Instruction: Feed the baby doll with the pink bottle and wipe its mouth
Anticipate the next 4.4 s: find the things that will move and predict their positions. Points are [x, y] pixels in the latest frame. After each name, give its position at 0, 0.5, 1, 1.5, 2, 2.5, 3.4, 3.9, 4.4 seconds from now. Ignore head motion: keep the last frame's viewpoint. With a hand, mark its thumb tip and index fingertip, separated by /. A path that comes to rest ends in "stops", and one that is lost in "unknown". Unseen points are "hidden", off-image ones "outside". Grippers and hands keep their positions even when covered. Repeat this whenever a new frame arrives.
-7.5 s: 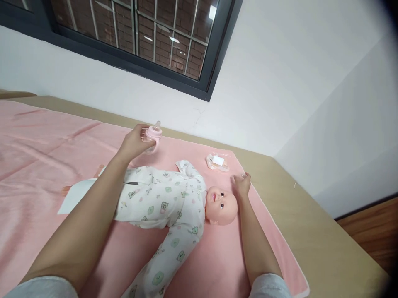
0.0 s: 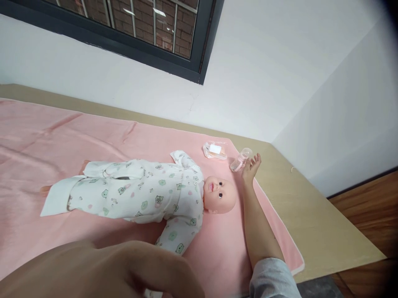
pink baby bottle: [238, 162] [240, 160] [241, 153] [201, 155] [198, 156] [185, 145] [131, 140] [130, 145] [129, 144]
clear bottle cap: [247, 155] [247, 154] [248, 146] [221, 143] [211, 150] [244, 140] [240, 164] [240, 169] [241, 167]
right hand: [250, 159]/[257, 155] [238, 160]/[256, 152] [237, 152]/[258, 143] [207, 160]/[235, 130] [196, 164]/[225, 135] [230, 148]/[251, 129] unknown

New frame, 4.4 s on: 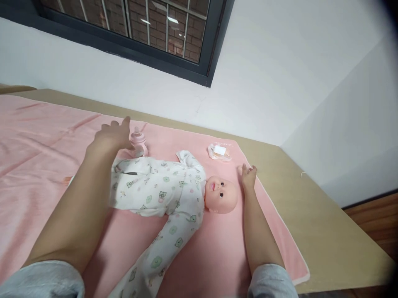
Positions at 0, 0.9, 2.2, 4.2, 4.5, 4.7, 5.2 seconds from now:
pink baby bottle: [138, 142] [138, 142] [138, 142] [138, 143] [144, 142] [142, 140] [160, 126]
baby doll in white pajamas: [163, 187] [175, 196] [169, 196] hidden [157, 189] [159, 189] [164, 188]
left hand: [143, 144]/[132, 123] [226, 177]/[220, 180] [230, 167]/[224, 181] [143, 148]/[131, 129] [146, 143]/[141, 134] [146, 140]/[139, 133] [167, 123]/[162, 115]
right hand: [245, 165]/[253, 166] [223, 164]/[221, 170] [197, 184]/[194, 173] unknown

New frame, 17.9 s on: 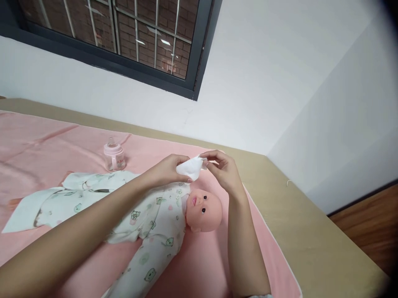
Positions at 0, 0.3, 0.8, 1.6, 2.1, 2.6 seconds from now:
white wipe: [190, 168] [188, 171] [182, 172] [177, 162] [184, 196] [187, 202]
left hand: [193, 180]/[192, 173] [189, 183]/[186, 182] [185, 189]/[188, 178] [184, 165]/[185, 162] [182, 197]/[171, 194] [184, 202]/[176, 197]
right hand: [204, 162]/[201, 158] [203, 164]/[197, 163] [197, 164]/[191, 162] [190, 169]/[183, 165] [209, 167]/[207, 165] [207, 175]/[206, 173]

